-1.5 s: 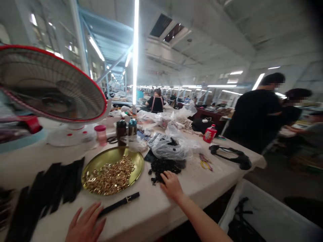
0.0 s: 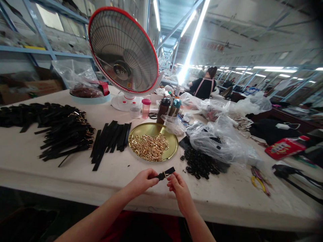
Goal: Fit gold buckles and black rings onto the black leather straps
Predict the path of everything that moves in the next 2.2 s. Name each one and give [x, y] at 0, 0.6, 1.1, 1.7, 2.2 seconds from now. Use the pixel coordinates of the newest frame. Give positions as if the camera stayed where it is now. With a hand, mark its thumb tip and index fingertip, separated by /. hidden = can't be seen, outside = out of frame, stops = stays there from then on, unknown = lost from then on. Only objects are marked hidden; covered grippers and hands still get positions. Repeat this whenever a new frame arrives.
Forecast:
black leather strap with gold buckle: [161, 176] [165, 185] [165, 188] [164, 188] [160, 188]
left hand: [158, 181]/[158, 180] [164, 189]/[163, 187] stops
right hand: [171, 176]/[169, 174] [171, 181]/[170, 189] [166, 186]/[167, 192] [165, 187]/[166, 192] [167, 188]/[168, 195]

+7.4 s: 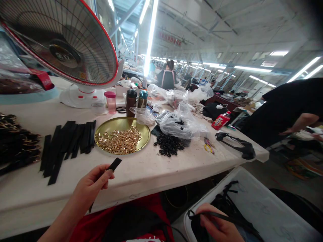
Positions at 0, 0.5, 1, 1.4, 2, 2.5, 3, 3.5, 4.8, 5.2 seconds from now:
black leather strap with gold buckle: [109, 171] [48, 181] outside outside [59, 194] [92, 182] [117, 170] [119, 168] [112, 169] [113, 172]
bunch of long black straps: [203, 225] outside outside outside outside hidden hidden hidden hidden hidden
small black ring: hidden hidden hidden hidden hidden hidden hidden [153, 146] [128, 158] [127, 161]
left hand: [113, 171]/[112, 169] [57, 179]/[60, 173] outside outside/[6, 204] [65, 196]/[76, 190] [102, 166]/[107, 169] [117, 169]/[118, 164] [122, 166]/[122, 168] [117, 164]/[118, 169] [118, 167]/[118, 172]
right hand: [202, 217]/[197, 217] outside outside outside [147, 238]/[143, 238] [108, 161]/[111, 162] [118, 165]/[121, 168] [153, 148]/[152, 148] [129, 157]/[129, 158] [128, 158]/[128, 160]

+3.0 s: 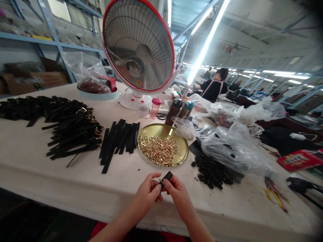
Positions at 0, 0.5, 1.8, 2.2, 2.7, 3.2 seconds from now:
small black ring: hidden [196, 167] [172, 175] [171, 178] [170, 178] [168, 184]
left hand: [162, 185]/[161, 177] [167, 182]/[163, 182] [162, 178]/[161, 183] [162, 183]/[161, 187] [165, 184]/[166, 184] [163, 186]/[161, 184]
right hand: [164, 181]/[164, 184] [197, 170]/[194, 169] [174, 175]/[173, 175] [173, 176]/[171, 176] [170, 180]/[169, 178] [181, 177]/[171, 182]

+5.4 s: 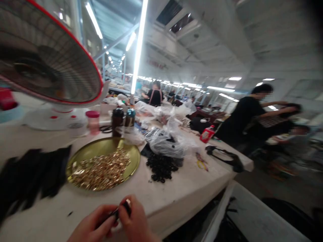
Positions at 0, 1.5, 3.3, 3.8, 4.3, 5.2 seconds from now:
black leather strap with gold buckle: [112, 215] [117, 241] outside [105, 241] [110, 241] outside
left hand: [121, 214]/[121, 210] [118, 231]/[128, 220] outside outside outside outside
right hand: [121, 211]/[120, 211] [126, 227]/[124, 231] [113, 230]/[111, 225] [116, 231]/[111, 222] [117, 232]/[111, 224] [113, 236]/[113, 239]

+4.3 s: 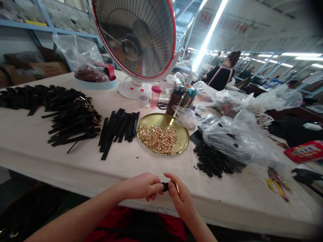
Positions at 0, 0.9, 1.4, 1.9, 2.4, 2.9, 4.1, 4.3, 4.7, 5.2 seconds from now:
black leather strap with gold buckle: [163, 186] [158, 186] [158, 183] [159, 165] [159, 161] stops
plain black leather strap: hidden hidden hidden hidden [106, 151] [142, 151] [172, 175] [168, 174] [168, 178] [166, 173]
small black ring: hidden hidden hidden hidden hidden hidden hidden [209, 166] [199, 165] [180, 165]
left hand: [163, 189]/[157, 199] [160, 190]/[156, 194] [160, 187]/[156, 191] [144, 155]/[143, 155] [107, 145]/[103, 143] [135, 167]/[136, 167] [182, 169]/[184, 173] [179, 165]/[179, 169] [181, 171]/[181, 174] [169, 173]/[171, 178]
right hand: [171, 185]/[165, 176] [167, 186]/[166, 187] [167, 185]/[166, 187] [177, 164]/[176, 165] [182, 168]/[180, 165] [183, 169]/[180, 163] [195, 165]/[191, 163] [211, 168]/[210, 165] [198, 166]/[200, 169] [183, 164]/[182, 163]

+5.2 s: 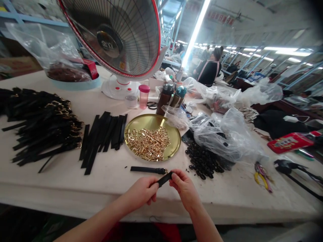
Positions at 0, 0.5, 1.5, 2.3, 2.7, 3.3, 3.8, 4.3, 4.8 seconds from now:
plain black leather strap: [155, 186] [145, 198] [136, 181] [144, 180] [143, 182] [142, 184] [142, 183] [144, 181] [149, 181]
small black ring: [171, 175] [160, 185] hidden hidden hidden hidden hidden hidden hidden
gold buckle: hidden hidden [160, 157] [155, 177] [156, 180] [155, 174] [156, 175] [156, 184] [164, 176]
left hand: [159, 187]/[161, 191] [155, 193]/[157, 198] [145, 169]/[145, 173] [153, 179]/[153, 180] [154, 183]/[153, 184] [153, 176]/[151, 182] [153, 179]/[150, 182] [154, 180]/[152, 182] [156, 180]/[156, 184]
right hand: [173, 174]/[173, 172] [161, 182]/[162, 183] [161, 158]/[160, 160] [157, 176]/[156, 173] [156, 175]/[156, 174] [155, 178]/[156, 171] [156, 179]/[156, 174] [154, 189]/[154, 176] [165, 179]/[164, 174]

